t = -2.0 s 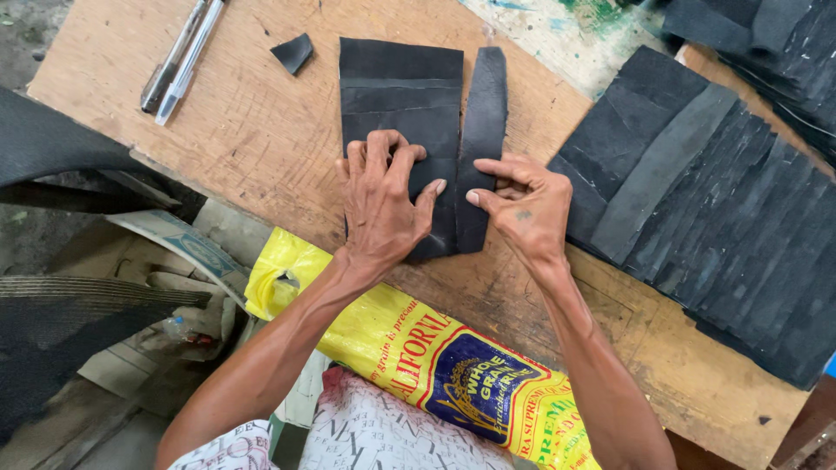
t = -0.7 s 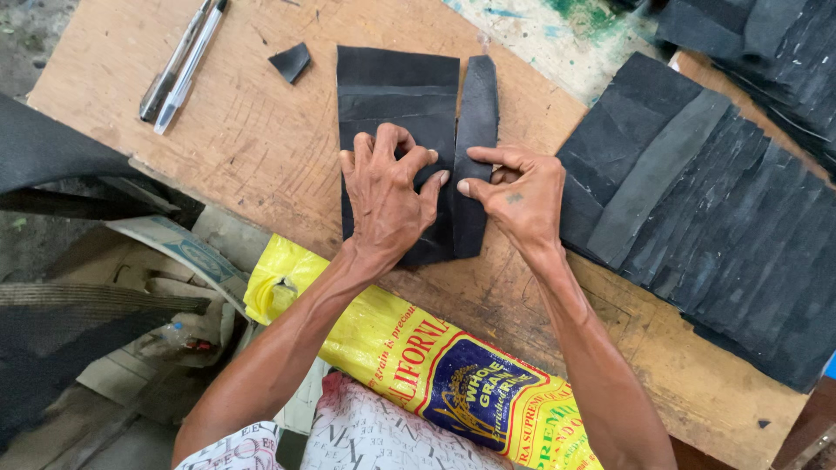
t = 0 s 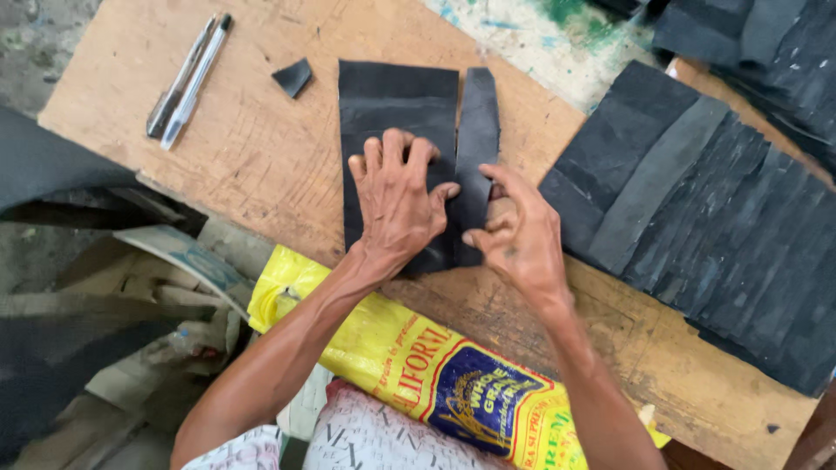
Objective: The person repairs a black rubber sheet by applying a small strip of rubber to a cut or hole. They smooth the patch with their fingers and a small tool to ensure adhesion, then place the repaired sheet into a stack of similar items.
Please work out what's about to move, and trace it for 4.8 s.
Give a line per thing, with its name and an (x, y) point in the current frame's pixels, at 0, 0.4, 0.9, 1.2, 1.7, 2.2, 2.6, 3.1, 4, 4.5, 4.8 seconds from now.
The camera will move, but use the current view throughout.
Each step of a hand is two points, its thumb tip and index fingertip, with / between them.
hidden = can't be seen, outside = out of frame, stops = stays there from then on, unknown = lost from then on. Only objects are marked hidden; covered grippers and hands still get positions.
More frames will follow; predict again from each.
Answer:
black rubber sheet: (400, 159) (403, 162) (399, 158) (398, 161) (412, 173) (423, 192) (428, 195) (430, 199) (439, 216) stops
narrow black rubber strip: (477, 163) (478, 166) (475, 162) (471, 162) (485, 170) (499, 181) (503, 182) (504, 188) (510, 203) stops
left hand: (449, 190)/(432, 159) (440, 165)/(444, 151) (437, 165)/(439, 145) (437, 168)/(436, 135) (446, 127)/(469, 90) (457, 147)/(471, 126) (463, 153)/(474, 128) (465, 157)/(476, 132) (472, 142)/(501, 100) stops
right hand: (473, 233)/(482, 167) (473, 168)/(473, 122) (473, 163)/(475, 120) (470, 162)/(470, 123) (483, 157)/(498, 122) (490, 170)/(504, 126) (496, 163)/(514, 114) (494, 164)/(508, 116) (501, 155)/(515, 118) stops

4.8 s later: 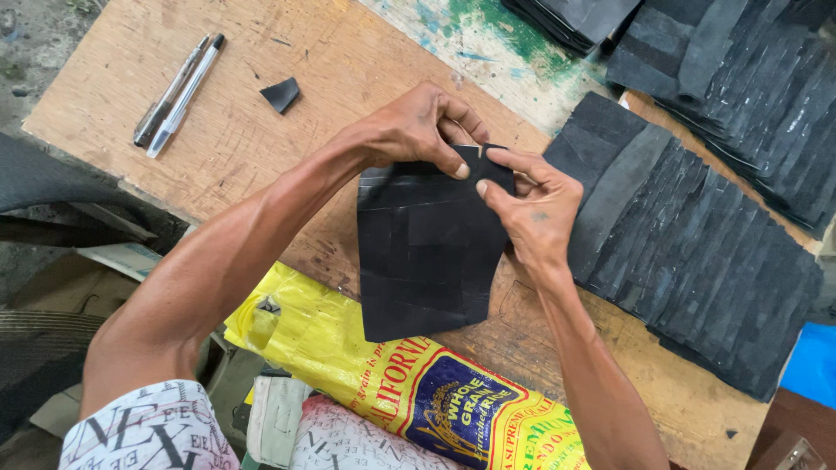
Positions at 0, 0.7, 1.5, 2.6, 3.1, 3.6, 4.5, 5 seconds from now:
black rubber sheet: (425, 244) (430, 247) (428, 250) (422, 252) (420, 241) (412, 206) (412, 211) (419, 208)
narrow black rubber strip: (490, 235) (496, 240) (494, 242) (483, 244) (480, 234) (472, 197) (467, 210) (477, 202)
small black rubber scrap: (280, 94) (280, 94) (280, 94) (280, 94) (280, 94) (280, 94) (280, 94) (301, 93)
left hand: (459, 175)/(483, 140) (469, 163)/(481, 127) (467, 167)/(481, 137) (447, 202)/(467, 156) (440, 192)/(460, 150) (424, 227)/(424, 194) (433, 298)/(436, 255) (311, 101)/(291, 76)
right hand: (482, 183)/(494, 154) (498, 167)/(514, 136) (492, 166)/(516, 128) (471, 200)/(475, 212) (465, 213)/(463, 201) (465, 202)/(491, 143) (463, 283)/(502, 218) (476, 275)/(500, 223)

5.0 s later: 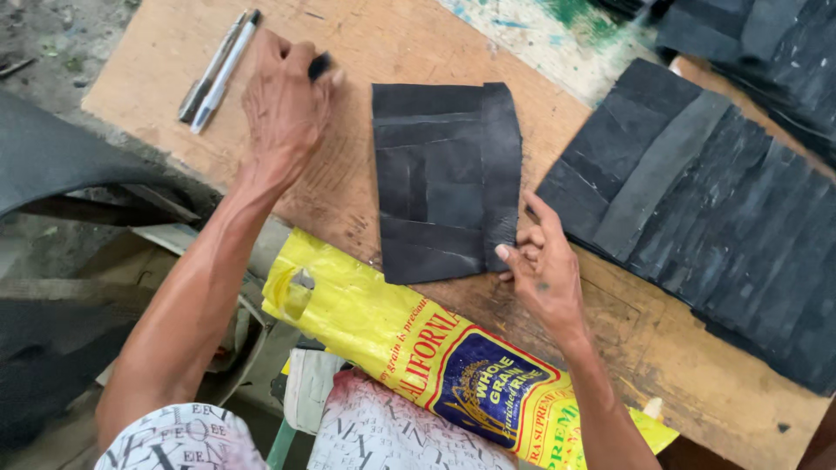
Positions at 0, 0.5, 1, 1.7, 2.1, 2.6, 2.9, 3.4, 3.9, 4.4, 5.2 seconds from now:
black rubber sheet: (441, 183) (438, 171) (413, 154) (391, 164) (394, 160) stops
narrow black rubber strip: (502, 175) (497, 159) (443, 95) (397, 104) (404, 101) (404, 99) (407, 97) (403, 100) (405, 100) (406, 93) (399, 98)
small black rubber scrap: (317, 65) (310, 98) (390, 163) (397, 202) hidden hidden hidden hidden hidden hidden hidden
left hand: (330, 75)/(310, 50) (325, 98)/(314, 109) (397, 168)/(392, 149) (415, 207)/(394, 210) (457, 184)/(435, 194) (473, 147)/(451, 164) (473, 154)/(450, 168) (468, 164)/(449, 172) (461, 174)/(444, 181) (462, 169)/(446, 175) (422, 234)/(416, 222)
right hand: (500, 250)/(526, 196) (497, 231)/(525, 178) (489, 142)/(467, 95) (487, 190)/(482, 168) (478, 197)/(485, 175) (479, 197)/(482, 175) (480, 197)/(484, 174) (479, 197)/(484, 173) (480, 197)/(483, 175) (483, 191)/(485, 168) (479, 194)/(474, 158)

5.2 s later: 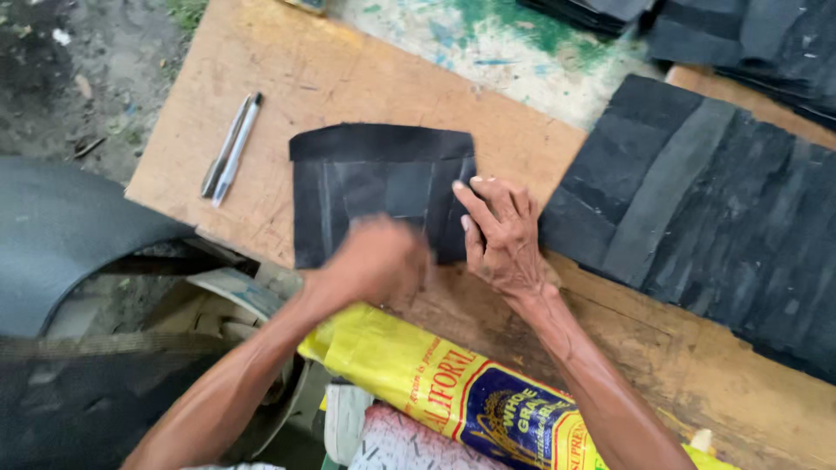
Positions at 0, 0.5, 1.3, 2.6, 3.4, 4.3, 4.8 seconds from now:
black rubber sheet: (381, 197) (383, 191) (394, 188) (426, 184) (425, 190) (424, 184) (422, 179)
narrow black rubber strip: (381, 142) (382, 133) (384, 132) (416, 127) (416, 131) (416, 125) (415, 118)
left hand: (422, 264)/(416, 253) (429, 168)/(410, 178) (328, 191)/(323, 206) (365, 181)/(350, 198) (376, 234)/(360, 246) (372, 216)/(360, 236) (370, 212)/(360, 233)
right hand: (471, 221)/(459, 188) (472, 226)/(452, 181) (402, 415)/(391, 412) (398, 206)/(382, 180) (398, 204)/(383, 181) (395, 203)/(377, 172) (393, 202)/(374, 171)

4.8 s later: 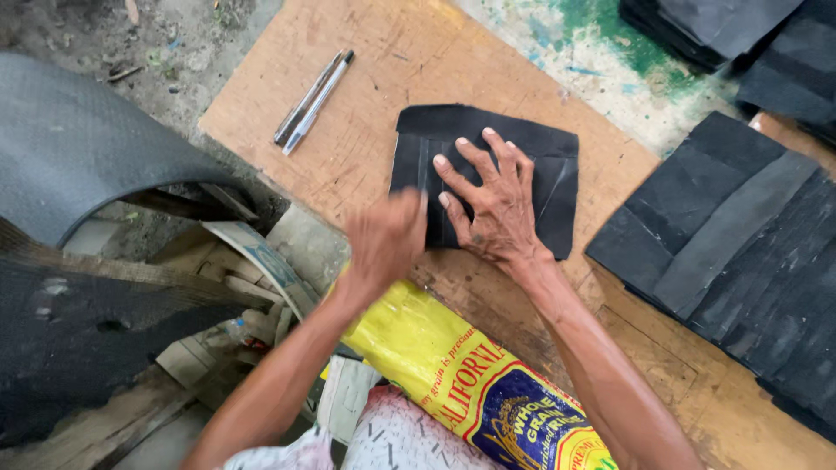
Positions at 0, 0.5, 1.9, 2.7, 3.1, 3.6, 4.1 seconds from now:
black rubber sheet: (483, 183) (482, 182) (482, 180) (486, 188) (475, 190) (476, 199) (467, 208)
narrow black rubber strip: (489, 125) (488, 123) (488, 123) (489, 133) (480, 134) (472, 143) (454, 149)
left hand: (424, 203)/(409, 221) (418, 224)/(401, 241) (420, 148)/(402, 168) (415, 163)/(403, 176) (424, 282)/(413, 280) (396, 261)/(400, 262) (449, 194)/(438, 194)
right hand: (447, 199)/(439, 165) (445, 197)/(436, 162) (442, 198)/(437, 162) (447, 255)/(441, 216) (466, 217)/(457, 188) (525, 186)/(531, 140) (494, 169)/(497, 131)

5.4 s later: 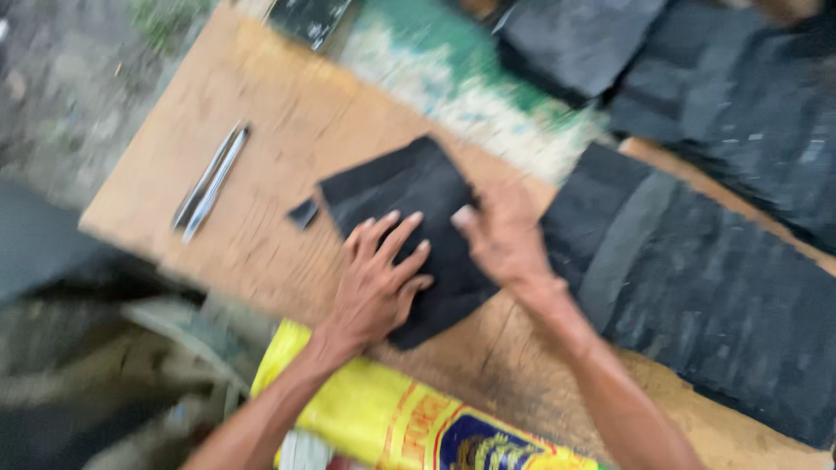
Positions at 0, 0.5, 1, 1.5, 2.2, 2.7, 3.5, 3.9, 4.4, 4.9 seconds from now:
black rubber sheet: (413, 238) (631, 17) (596, 27) (578, 58) stops
black rubber sheet with gray strip: (601, 222) (601, 222) (601, 222) (601, 222) (613, 233) (613, 240) (455, 252) (413, 235) (415, 239) (422, 234)
left hand: (425, 283)/(424, 249) (400, 249)/(393, 219) (411, 235)/(407, 207) (408, 238)/(410, 210) (587, 326)/(629, 280) (592, 254)/(608, 233) (336, 223)/(351, 196) (400, 346)/(415, 296) (391, 325)/(412, 293) (393, 325)/(435, 284)
right hand: (462, 218)/(476, 196) (687, 51)/outside (632, 64)/(674, 23) (738, 92)/(721, 115) (656, 310)/(683, 274) (628, 303)/(647, 285) (548, 304)/(550, 279) (430, 291)/(454, 237) (577, 273)/(571, 236) (473, 322)/(460, 262)

